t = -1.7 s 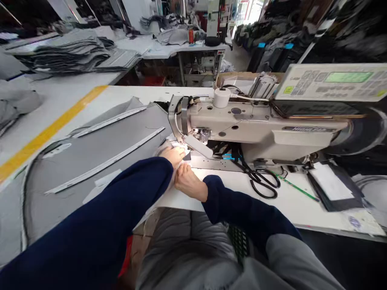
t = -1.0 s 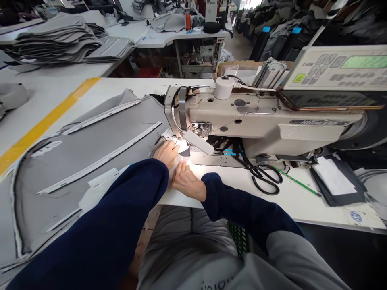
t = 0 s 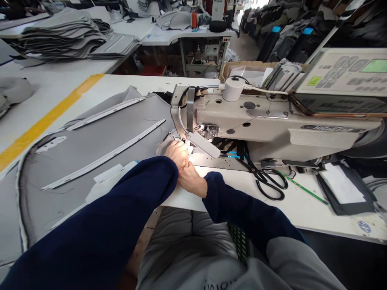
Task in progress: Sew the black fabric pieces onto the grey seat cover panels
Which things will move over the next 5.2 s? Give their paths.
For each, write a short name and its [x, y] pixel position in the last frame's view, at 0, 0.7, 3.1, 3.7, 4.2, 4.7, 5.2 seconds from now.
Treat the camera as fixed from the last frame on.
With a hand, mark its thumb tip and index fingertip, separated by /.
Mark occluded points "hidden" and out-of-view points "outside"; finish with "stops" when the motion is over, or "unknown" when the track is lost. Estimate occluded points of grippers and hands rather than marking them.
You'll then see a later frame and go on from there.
grey and black seat cover: [100, 151] [87, 151] [18, 123] [77, 145] [104, 141] [101, 137] [104, 143]
left hand: [189, 155]/[186, 157] [170, 138]/[172, 138] unknown
right hand: [179, 173]/[179, 170] [188, 170]/[183, 159] [33, 192]/[81, 178] [108, 266]/[118, 258] [192, 177]/[187, 166] [186, 173]/[188, 177] [188, 169]/[186, 170]

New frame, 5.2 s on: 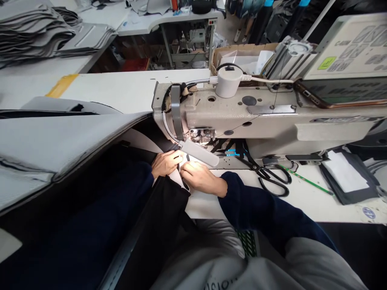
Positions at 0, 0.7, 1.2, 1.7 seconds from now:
left hand: [177, 160]/[180, 161] [182, 164]/[187, 160] [183, 166]/[187, 162] [181, 163]/[185, 161]

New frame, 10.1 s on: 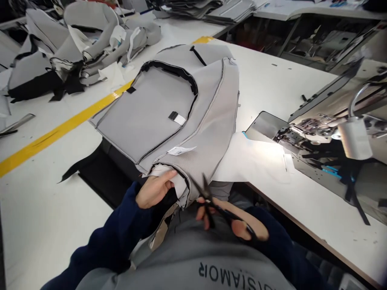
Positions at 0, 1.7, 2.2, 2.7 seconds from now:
grey and black seat cover: [172, 121] [164, 120] [185, 118] [186, 122]
large black scissors: [218, 209] [198, 199] [196, 207] [203, 208]
left hand: [178, 169]/[179, 164] [168, 182]/[172, 183] [169, 182]/[173, 179] [169, 183]/[170, 186]
right hand: [241, 226]/[204, 205] [205, 201]/[183, 201] [193, 211]/[189, 199] [208, 222]/[190, 211]

